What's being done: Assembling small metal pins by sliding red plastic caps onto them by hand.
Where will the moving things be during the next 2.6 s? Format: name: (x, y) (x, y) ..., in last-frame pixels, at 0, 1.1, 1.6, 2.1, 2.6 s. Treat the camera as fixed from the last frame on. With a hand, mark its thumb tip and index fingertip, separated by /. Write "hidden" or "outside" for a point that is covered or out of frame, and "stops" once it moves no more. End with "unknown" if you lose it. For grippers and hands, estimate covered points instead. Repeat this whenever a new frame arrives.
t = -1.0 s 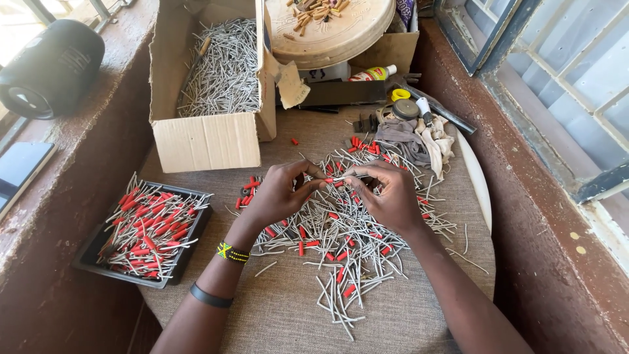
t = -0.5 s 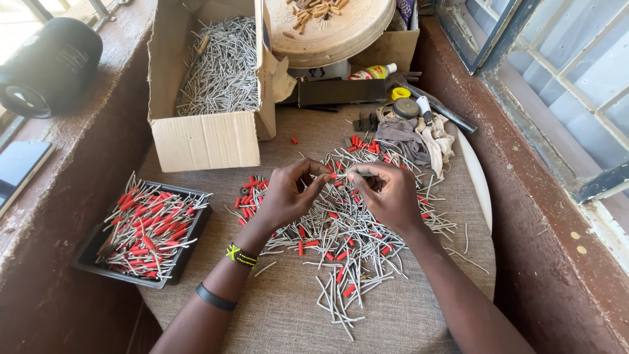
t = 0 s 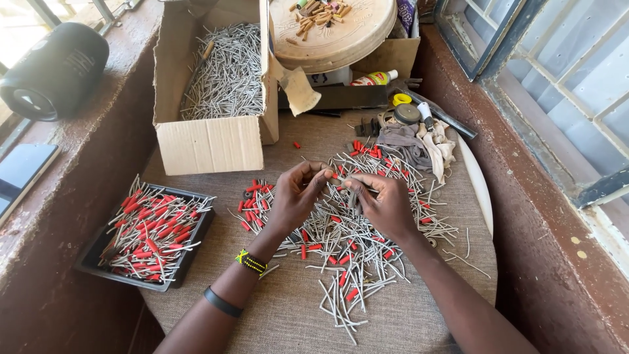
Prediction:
left hand: (330, 173)/(332, 173) (333, 172)/(339, 171) (331, 174)/(336, 173) (172, 174)/(175, 171) (221, 193)/(234, 186)
right hand: (352, 184)/(344, 184) (342, 181)/(337, 180) (340, 183)/(336, 183) (373, 161)/(355, 177) (316, 223)/(318, 188)

